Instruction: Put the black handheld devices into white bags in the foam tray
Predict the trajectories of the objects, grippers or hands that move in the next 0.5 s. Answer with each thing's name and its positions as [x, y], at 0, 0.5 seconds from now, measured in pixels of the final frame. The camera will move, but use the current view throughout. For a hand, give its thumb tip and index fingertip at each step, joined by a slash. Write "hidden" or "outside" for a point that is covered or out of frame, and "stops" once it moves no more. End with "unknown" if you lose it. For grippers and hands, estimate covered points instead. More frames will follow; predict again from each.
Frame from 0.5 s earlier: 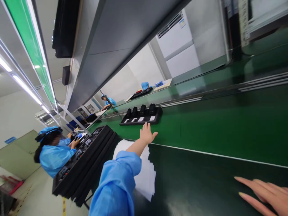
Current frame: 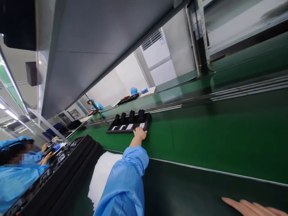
black foam tray: [129, 124] [142, 135]
black handheld device: [141, 114] [160, 125]
black handheld device: [132, 115] [145, 124]
black handheld device: [123, 116] [133, 123]
black handheld device: [117, 118] [123, 124]
left hand: [146, 131]/[141, 128] [164, 142]/[164, 141]

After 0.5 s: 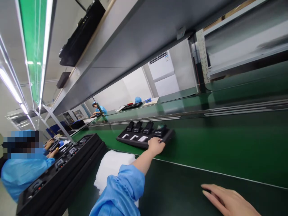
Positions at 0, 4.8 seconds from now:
black foam tray: [145, 136] outside
black handheld device: [148, 127] outside
black handheld device: [138, 126] [195, 183]
black handheld device: [130, 126] [162, 169]
left hand: [163, 144]/[163, 143] outside

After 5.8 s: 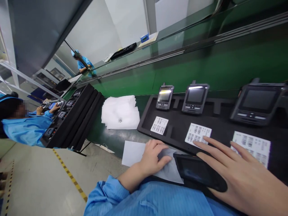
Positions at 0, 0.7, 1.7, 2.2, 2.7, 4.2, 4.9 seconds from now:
black handheld device: [196, 170] [223, 171] outside outside hidden hidden hidden
white plastic bag: [151, 160] [178, 170] outside outside [248, 137] outside outside
left hand: [172, 157]/[168, 147] [190, 180]/[197, 161] [272, 154]/[285, 141] outside [278, 154]/[255, 140] outside [158, 121]/[160, 112]
right hand: [213, 174]/[198, 156] [247, 171]/[208, 154] outside unknown

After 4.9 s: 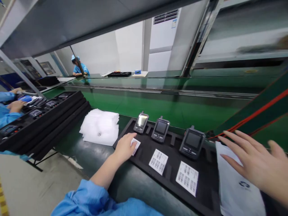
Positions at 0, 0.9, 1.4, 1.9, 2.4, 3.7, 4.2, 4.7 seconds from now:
black handheld device: [193, 143] hidden hidden [173, 170] [170, 175] [183, 172] [183, 167] [176, 164]
white plastic bag: hidden [107, 133] [129, 165] [132, 165] [137, 172] [165, 171] [167, 168] [166, 172]
left hand: [133, 140]/[136, 133] [109, 132]/[109, 135] [143, 159]/[141, 163] [142, 158]/[141, 157] [152, 176]/[145, 164] [168, 179]/[162, 164] [172, 186]/[161, 165] [171, 177]/[166, 163]

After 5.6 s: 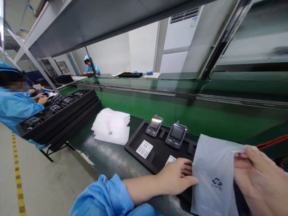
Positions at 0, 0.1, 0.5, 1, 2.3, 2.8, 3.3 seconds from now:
black handheld device: [176, 135] [176, 135] [176, 135] [177, 135] [189, 143] hidden hidden
white plastic bag: [216, 177] [213, 175] [214, 158] stops
white plastic bag: hidden hidden hidden hidden [114, 134] [111, 136] [138, 160]
left hand: [197, 184]/[192, 163] [189, 177]/[186, 158] [143, 138]/[142, 131] [136, 136]/[136, 131] [127, 137]/[127, 134] [123, 134]/[124, 135] [157, 155]/[156, 157]
right hand: [236, 147]/[242, 152] [233, 146]/[241, 152] [211, 136]/[215, 129] [182, 118]/[168, 120] [195, 140]/[183, 131] unknown

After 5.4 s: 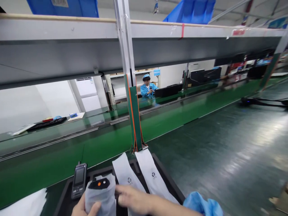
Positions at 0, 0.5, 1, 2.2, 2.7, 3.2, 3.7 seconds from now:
black handheld device: [80, 179] [80, 179] [80, 179] [80, 179] [83, 178] [82, 182] [94, 209]
white plastic bag: hidden [106, 201] [98, 206] [99, 197] stops
right hand: [117, 199]/[105, 193] [114, 209]/[115, 213] [121, 181]/[113, 179] [91, 178]/[90, 169] [81, 163]/[75, 169] [86, 173]/[84, 167] [98, 204]/[97, 189]

